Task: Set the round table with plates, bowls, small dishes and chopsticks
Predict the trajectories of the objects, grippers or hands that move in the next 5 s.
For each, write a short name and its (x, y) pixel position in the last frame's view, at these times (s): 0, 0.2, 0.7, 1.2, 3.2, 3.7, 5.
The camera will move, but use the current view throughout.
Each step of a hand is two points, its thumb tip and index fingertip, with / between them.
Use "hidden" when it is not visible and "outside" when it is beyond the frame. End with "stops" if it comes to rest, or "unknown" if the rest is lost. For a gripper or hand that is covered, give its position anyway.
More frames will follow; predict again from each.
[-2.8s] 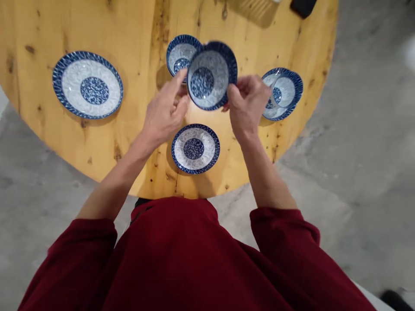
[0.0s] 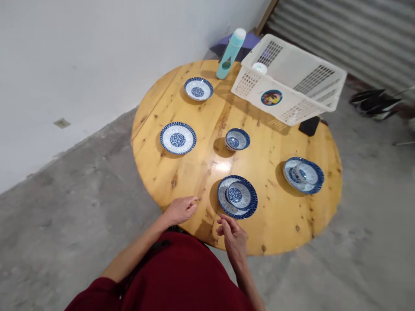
blue and white patterned bowl: (237, 139) (237, 139) (237, 139) (237, 139) (234, 135) (182, 136) (180, 137)
left hand: (195, 205)/(199, 202) (198, 218)/(201, 212) (185, 229)/(189, 221) (123, 197)/(133, 192) (169, 111)/(175, 118) (180, 121)/(184, 128) (179, 127)/(181, 132)
right hand: (222, 219)/(220, 218) (230, 229)/(226, 226) (210, 230)/(206, 225) (162, 207)/(163, 205) (226, 142)/(228, 145) (182, 141)/(186, 144) (176, 139)/(177, 144)

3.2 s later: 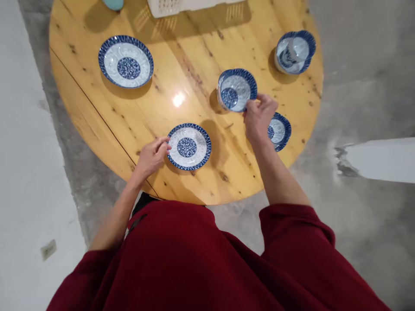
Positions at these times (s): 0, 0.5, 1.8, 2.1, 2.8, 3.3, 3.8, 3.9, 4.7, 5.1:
blue and white patterned bowl: (237, 90) (196, 145) (191, 148) (190, 148) (186, 148) stops
left hand: (166, 144)/(171, 141) (182, 137)/(189, 137) (181, 141)/(186, 142) (180, 141)/(184, 144) (161, 129)/(167, 128) (138, 157)/(146, 153) (152, 177)/(158, 172) (156, 183)/(161, 176) (85, 156)/(100, 151) (64, 137)/(85, 135)
right hand: (243, 106)/(240, 105) (206, 151)/(207, 147) (200, 156)/(201, 156) (200, 158)/(200, 158) (214, 159)/(214, 160) (196, 186)/(198, 183) (188, 190)/(188, 186) (188, 189)/(187, 185) (123, 164)/(129, 161) (123, 137)/(129, 134)

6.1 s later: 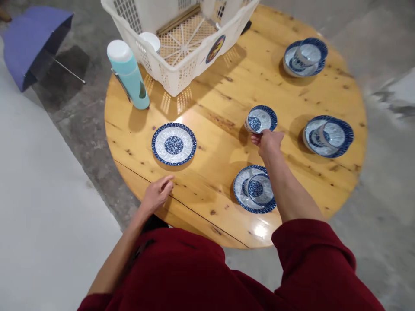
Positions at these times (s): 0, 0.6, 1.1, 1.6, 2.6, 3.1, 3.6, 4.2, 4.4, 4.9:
blue and white patterned bowl: (232, 127) (185, 140) (180, 143) (179, 144) (179, 146) (179, 146) (171, 147) (170, 141) stops
left hand: (172, 183)/(175, 179) (169, 134)/(174, 135) (163, 138)/(170, 139) unknown

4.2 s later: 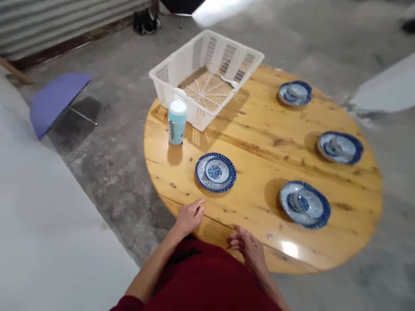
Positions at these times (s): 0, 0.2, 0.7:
left hand: (202, 205)/(206, 201) (211, 210)/(216, 206) (261, 238)/(262, 233)
right hand: (240, 224)/(236, 226) (243, 228)/(237, 228) (292, 268)/(281, 260)

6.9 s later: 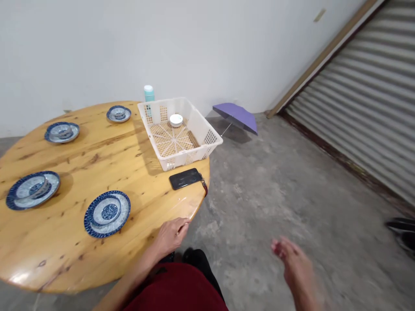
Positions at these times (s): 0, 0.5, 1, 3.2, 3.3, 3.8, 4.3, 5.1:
stack of small white dishes: (176, 120) (176, 120) (177, 121) (182, 124) (182, 129) (160, 267) outside (64, 213)
left hand: (186, 225)/(192, 224) (163, 200)/(165, 199) (160, 178)/(159, 182) (174, 128)/(171, 132) (173, 133)/(172, 137) (148, 287)/(148, 269) outside (45, 218)/(60, 214)
right hand: (280, 225)/(278, 224) (197, 122)/(197, 121) (180, 121)/(181, 121) (183, 126)/(181, 124) (183, 131)/(182, 128) (163, 266)/(161, 253) outside/(106, 300) (67, 213)/(73, 208)

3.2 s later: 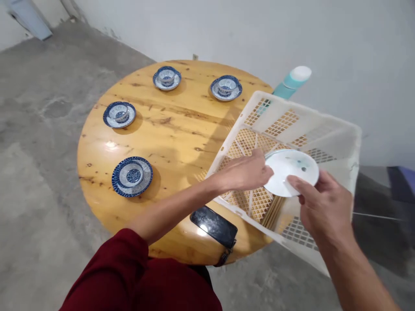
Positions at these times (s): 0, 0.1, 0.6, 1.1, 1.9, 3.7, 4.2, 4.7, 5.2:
stack of small white dishes: (291, 172) (278, 187) (107, 267) (68, 243) (106, 147) (165, 121) (166, 122) (164, 120) (163, 119)
left hand: (266, 168)/(258, 163) (254, 182)/(247, 177) (91, 267)/(109, 248) (50, 244)/(70, 232) (94, 142)/(106, 145) unknown
right hand: (288, 176)/(290, 166) (276, 190)/(282, 178) (109, 271)/(124, 253) (73, 241)/(84, 227) (105, 151)/(114, 149) (168, 123)/(168, 127) (169, 127)/(174, 125) stops

